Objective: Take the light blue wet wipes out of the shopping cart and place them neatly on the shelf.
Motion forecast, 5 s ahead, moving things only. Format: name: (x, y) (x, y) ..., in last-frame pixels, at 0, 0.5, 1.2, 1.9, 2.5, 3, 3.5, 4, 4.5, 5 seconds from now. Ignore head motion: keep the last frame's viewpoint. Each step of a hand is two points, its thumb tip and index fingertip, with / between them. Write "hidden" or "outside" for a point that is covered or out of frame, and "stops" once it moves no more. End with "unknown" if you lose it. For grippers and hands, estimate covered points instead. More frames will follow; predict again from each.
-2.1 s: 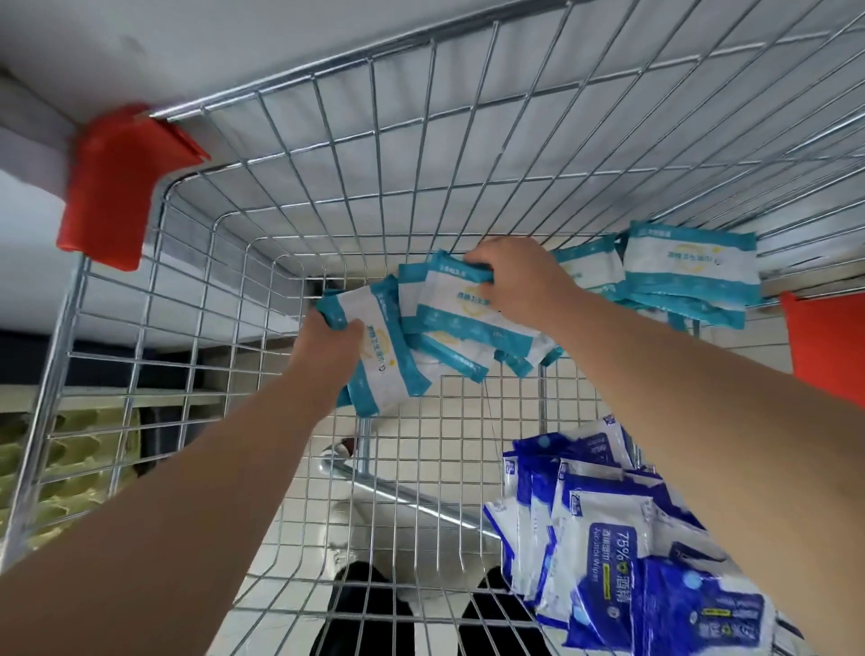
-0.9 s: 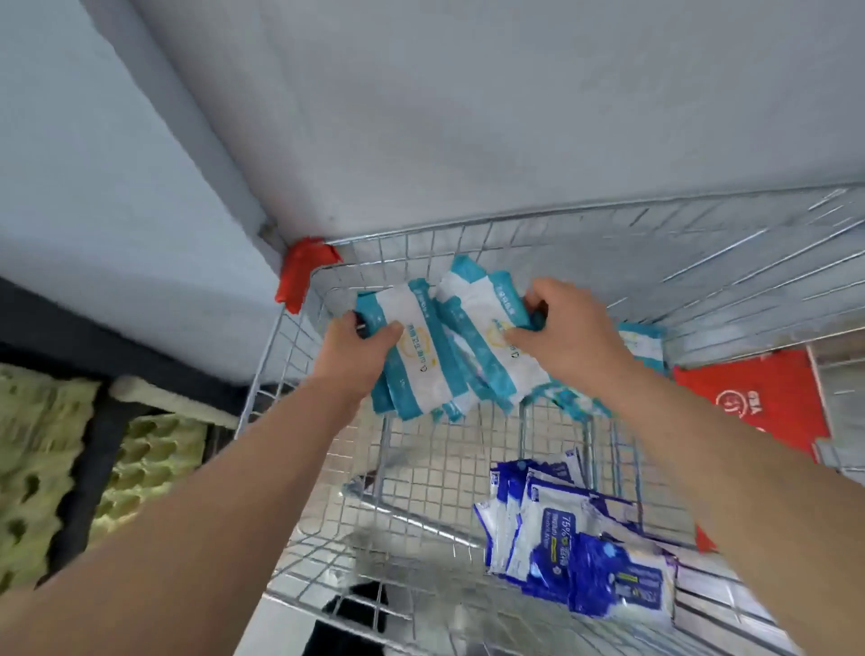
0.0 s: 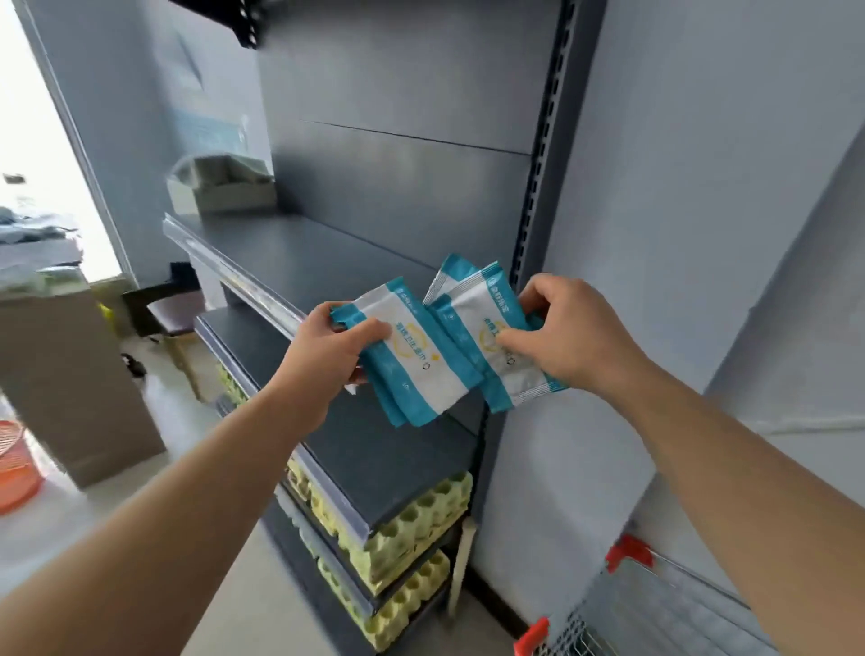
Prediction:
light blue wet wipe packs: (406, 352) (156, 225) (196, 182) (207, 164) (251, 170) (187, 128) (187, 128) (187, 128) (187, 128) (227, 146)
light blue wet wipe pack: (497, 338) (260, 226) (270, 195) (281, 189) (305, 195) (290, 190) (288, 181) (279, 183) (286, 199) (289, 202)
light blue wet wipe pack: (456, 281) (222, 181) (251, 173) (295, 180) (322, 185) (301, 179) (287, 188) (302, 210) (297, 205) (305, 197)
left hand: (387, 326)/(371, 313) (171, 216)/(160, 206) (211, 196)/(204, 190) (268, 207)/(268, 200) (304, 210)/(307, 198) (295, 185)/(302, 189) (279, 194)/(289, 189) (292, 205)/(302, 194) (293, 207)/(292, 204) (291, 209)/(293, 200)
right hand: (491, 336)/(515, 323) (256, 223)/(269, 212) (271, 196)/(276, 185) (299, 198)/(308, 196) (322, 204)/(332, 203) (305, 195)/(314, 195) (308, 188)/(318, 189) (298, 196)/(308, 187) (305, 207)/(309, 200) (302, 209)/(324, 200)

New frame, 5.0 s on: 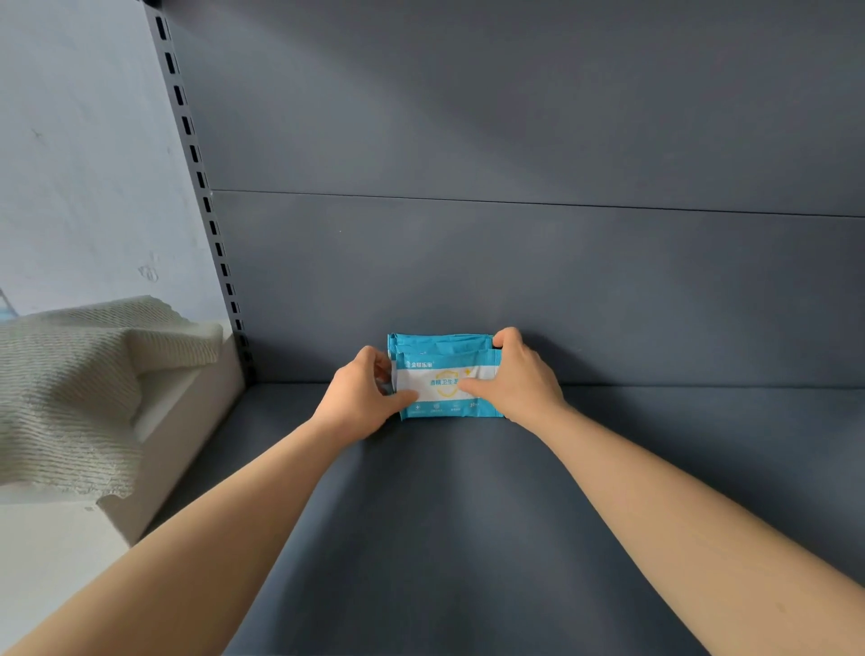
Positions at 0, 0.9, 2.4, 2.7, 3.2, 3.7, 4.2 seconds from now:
light blue wet wipe packs: (439, 344) (430, 362) stops
light blue wet wipe pack: (447, 384) (440, 421) stops
left hand: (417, 392)/(390, 370) (659, 493)/(628, 442) outside outside outside outside outside
right hand: (460, 382)/(495, 347) (732, 498)/(739, 440) outside outside outside outside outside

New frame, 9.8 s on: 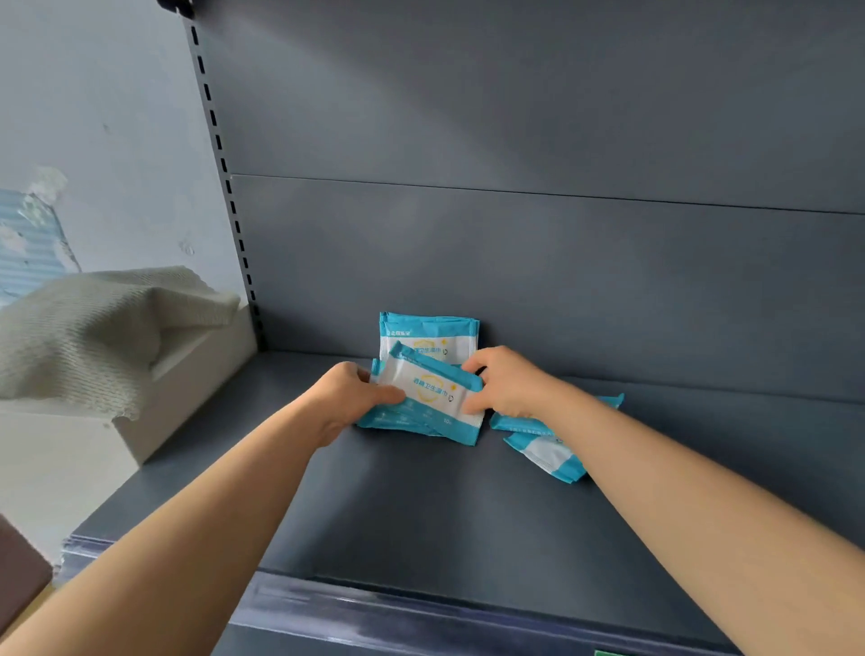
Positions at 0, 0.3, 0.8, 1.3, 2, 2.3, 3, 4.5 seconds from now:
light blue wet wipe packs: (428, 394) (406, 358) (409, 357) (407, 358) (381, 375) (381, 375) (381, 375) (401, 334)
light blue wet wipe pack: (530, 421) (530, 421) (563, 403) (571, 411) (494, 362) (502, 363) (495, 369) (419, 374)
light blue wet wipe pack: (551, 454) (551, 454) (554, 457) (531, 452) (419, 350) (387, 368) (405, 417) (409, 347)
left hand: (403, 397)/(384, 392) (398, 378)/(387, 333) (408, 368)/(389, 332) (406, 374)/(376, 320) (398, 367)/(398, 361) (375, 325)/(379, 320) (385, 436)/(379, 404) (410, 397)/(376, 327)
right hand: (460, 411)/(461, 376) (481, 378)/(484, 340) (555, 409)/(563, 399) (555, 414)/(561, 405) (485, 355)/(487, 346) (495, 354)/(496, 346) (490, 368)/(493, 358) (442, 386)/(458, 337)

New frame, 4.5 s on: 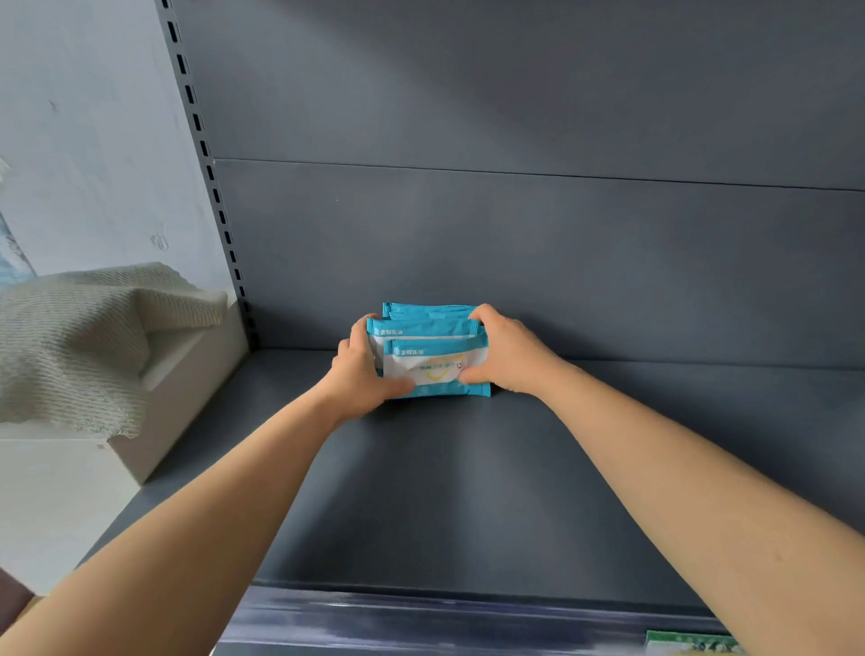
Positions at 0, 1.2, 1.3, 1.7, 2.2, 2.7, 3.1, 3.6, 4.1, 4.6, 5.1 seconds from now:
light blue wet wipe packs: (424, 329) (447, 335) (447, 335) (447, 335) hidden hidden hidden hidden hidden hidden hidden
light blue wet wipe pack: (437, 368) (446, 392) (446, 392) (446, 392) hidden hidden hidden hidden hidden hidden hidden
light blue wet wipe pack: (427, 341) (443, 359) (443, 359) (443, 359) hidden hidden hidden hidden hidden hidden hidden
left hand: (426, 391)/(381, 320) (414, 372)/(392, 316) (443, 369)/(430, 326) (712, 459)/(680, 424) outside outside outside outside outside outside outside
right hand: (456, 378)/(467, 326) (499, 373)/(510, 349) (521, 374)/(528, 351) (771, 470)/(771, 442) outside outside outside outside outside outside outside

